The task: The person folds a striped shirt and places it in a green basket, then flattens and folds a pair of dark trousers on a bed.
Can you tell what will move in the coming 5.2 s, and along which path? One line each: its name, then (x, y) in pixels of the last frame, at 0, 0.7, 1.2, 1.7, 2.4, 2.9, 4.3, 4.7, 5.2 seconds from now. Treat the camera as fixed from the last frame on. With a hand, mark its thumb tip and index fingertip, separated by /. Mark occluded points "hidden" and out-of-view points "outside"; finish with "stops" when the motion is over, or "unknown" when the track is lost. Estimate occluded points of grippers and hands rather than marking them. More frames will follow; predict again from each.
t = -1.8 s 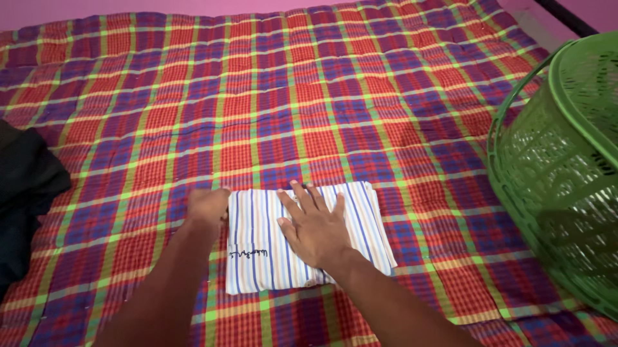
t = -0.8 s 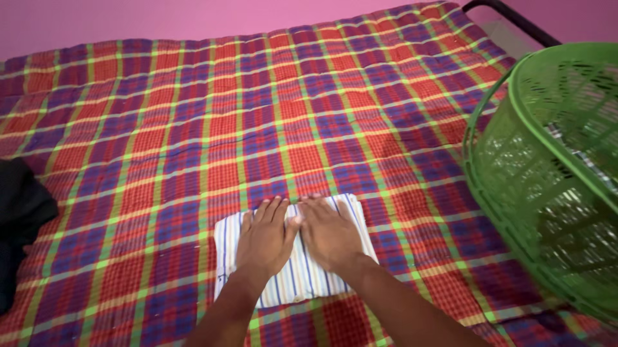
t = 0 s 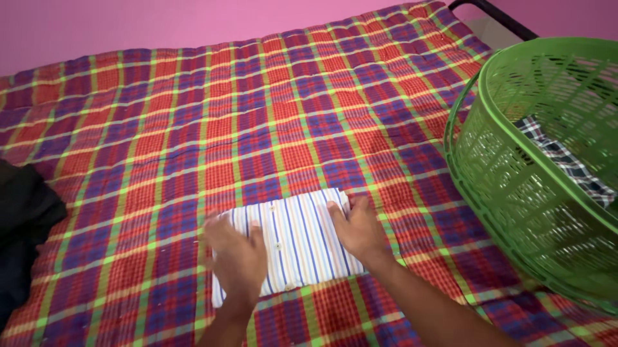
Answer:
white striped shirt: (292, 244) (273, 201) (274, 243) (294, 267) (291, 257) (301, 254) (294, 258) (291, 252) (305, 257)
left hand: (255, 228)/(223, 218) (225, 223)/(217, 204) (251, 242)/(246, 246) (280, 233)/(289, 218) (257, 240)/(252, 223) (269, 236)/(261, 244) (318, 236)/(312, 240) (314, 235)/(304, 235) (306, 217)/(307, 207)
right hand: (333, 208)/(352, 209) (326, 212)/(328, 190) (326, 239)/(327, 217) (341, 308)/(338, 314) (342, 233)/(347, 230) (332, 220)/(345, 232) (325, 246)/(329, 242) (318, 255)/(326, 253) (328, 217)/(332, 223)

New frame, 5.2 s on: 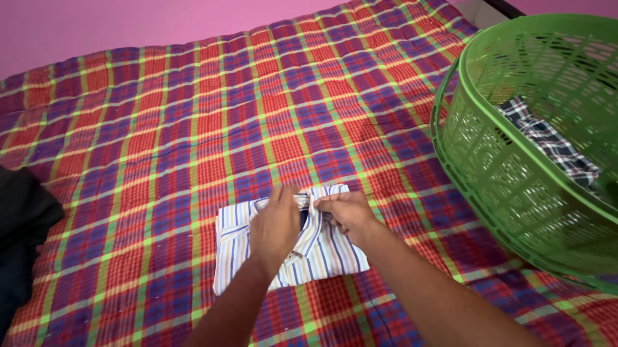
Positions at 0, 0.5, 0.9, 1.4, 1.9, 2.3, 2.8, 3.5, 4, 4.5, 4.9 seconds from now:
left hand: (294, 202)/(295, 193) (298, 191)/(298, 186) (296, 188)/(297, 189) (295, 188)/(298, 186) (298, 190)/(300, 181) (297, 191)/(295, 192) (247, 214)/(235, 199) (312, 211)/(308, 218) (316, 224)/(304, 219) (238, 228)/(215, 235) (244, 239)/(247, 237)
right hand: (316, 201)/(321, 207) (313, 192)/(324, 193) (311, 206)/(320, 208) (307, 195)/(319, 201) (310, 197)/(317, 197) (309, 192)/(323, 196) (317, 206)/(333, 209) (316, 226)/(325, 232) (305, 248)/(325, 236) (336, 223)/(360, 211) (325, 225)/(326, 219)

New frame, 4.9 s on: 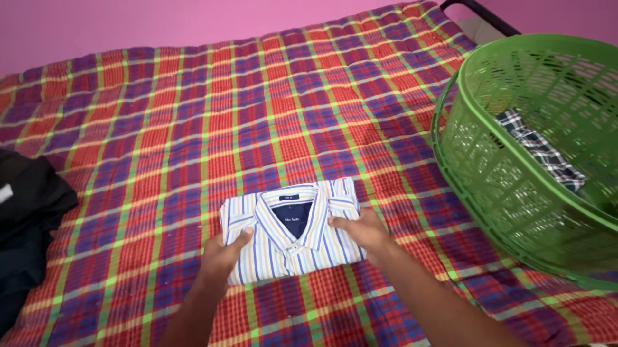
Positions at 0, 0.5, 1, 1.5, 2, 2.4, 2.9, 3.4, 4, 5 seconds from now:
white striped shirt: (294, 231) (364, 110) (554, 95) (540, 160) (500, 163) (513, 153) (527, 144) stops
dark navy trousers: (21, 265) (21, 265) (21, 265) (21, 265) (21, 265) (21, 265) (21, 265) (21, 265) (21, 265) outside
left hand: (252, 234)/(254, 233) (289, 119)/(286, 101) (489, 49)/(482, 23) (487, 125)/(495, 103) (468, 155)/(446, 123) (491, 178)/(478, 138) (420, 125)/(402, 68) (137, 206)/(85, 147) outside outside
right hand: (330, 223)/(331, 218) (426, 107)/(439, 86) outside (600, 184)/outside (546, 230)/(512, 187) (541, 207)/(520, 182) (495, 138)/(504, 83) (212, 229)/(200, 162) outside outside

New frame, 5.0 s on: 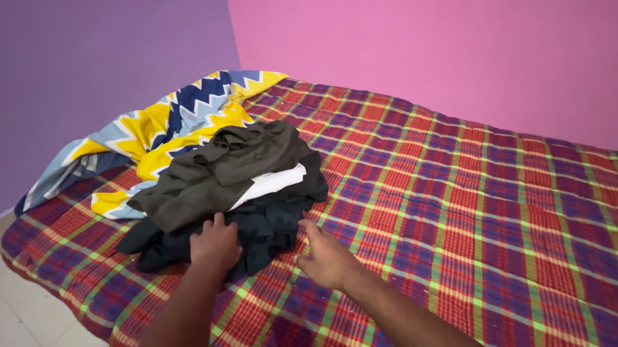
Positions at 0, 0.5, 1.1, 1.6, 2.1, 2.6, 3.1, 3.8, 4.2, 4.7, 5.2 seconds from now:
dark navy trousers: (241, 236) (230, 244) (360, 283) outside outside outside (595, 345) outside outside outside outside
left hand: (235, 246)/(233, 236) (317, 241)/(316, 240) (562, 219)/(548, 224) outside outside outside (571, 168)/(543, 174) outside outside (597, 150)/(583, 145) (580, 318)/(609, 269)
right hand: (297, 258)/(302, 218) (321, 271)/(325, 222) (502, 243)/(512, 214) outside outside outside outside outside outside outside outside

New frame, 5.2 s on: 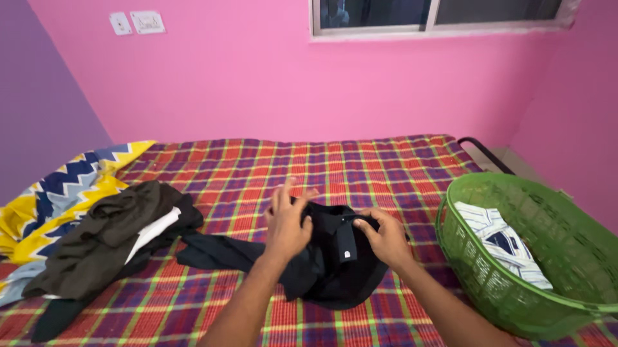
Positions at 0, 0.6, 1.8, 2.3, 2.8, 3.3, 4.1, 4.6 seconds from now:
dark navy trousers: (328, 255) (328, 285) (324, 287) (324, 281) (331, 284) (331, 258) (331, 248) (336, 262)
left hand: (309, 221)/(309, 194) (342, 293)/(337, 286) (328, 308)/(323, 309) (327, 295)/(320, 294) (338, 263)/(331, 262) (339, 207)/(330, 204) (335, 196)/(331, 194) (340, 211)/(339, 210)
right hand: (355, 223)/(359, 218) (356, 282)/(362, 274) (334, 305)/(338, 302) (335, 288)/(338, 285) (345, 259)/(350, 260) (345, 205)/(347, 205) (345, 195)/(347, 192) (354, 218)/(358, 212)

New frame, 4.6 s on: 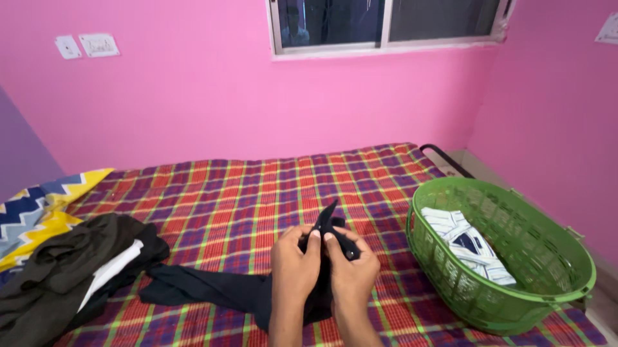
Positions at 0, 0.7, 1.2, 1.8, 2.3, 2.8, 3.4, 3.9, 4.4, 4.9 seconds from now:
dark navy trousers: (314, 280) (321, 295) (318, 302) (321, 306) (319, 306) (318, 311) (315, 312) (303, 314) (306, 309) (305, 306)
left hand: (315, 228)/(314, 227) (313, 252)/(307, 249) (318, 252)/(310, 254) (321, 262)/(317, 263) (318, 262)/(313, 264) (319, 265)/(318, 268) (317, 263)/(316, 265) (303, 268)/(312, 265) (292, 283)/(293, 283) (302, 275)/(300, 280)
right hand: (329, 233)/(333, 227) (339, 258)/(341, 251) (331, 264)/(334, 258) (330, 264)/(333, 253) (332, 269)/(332, 262) (326, 275)/(332, 267) (326, 272)/(337, 271) (313, 288)/(322, 254) (326, 283)/(329, 274) (322, 289)/(321, 282)

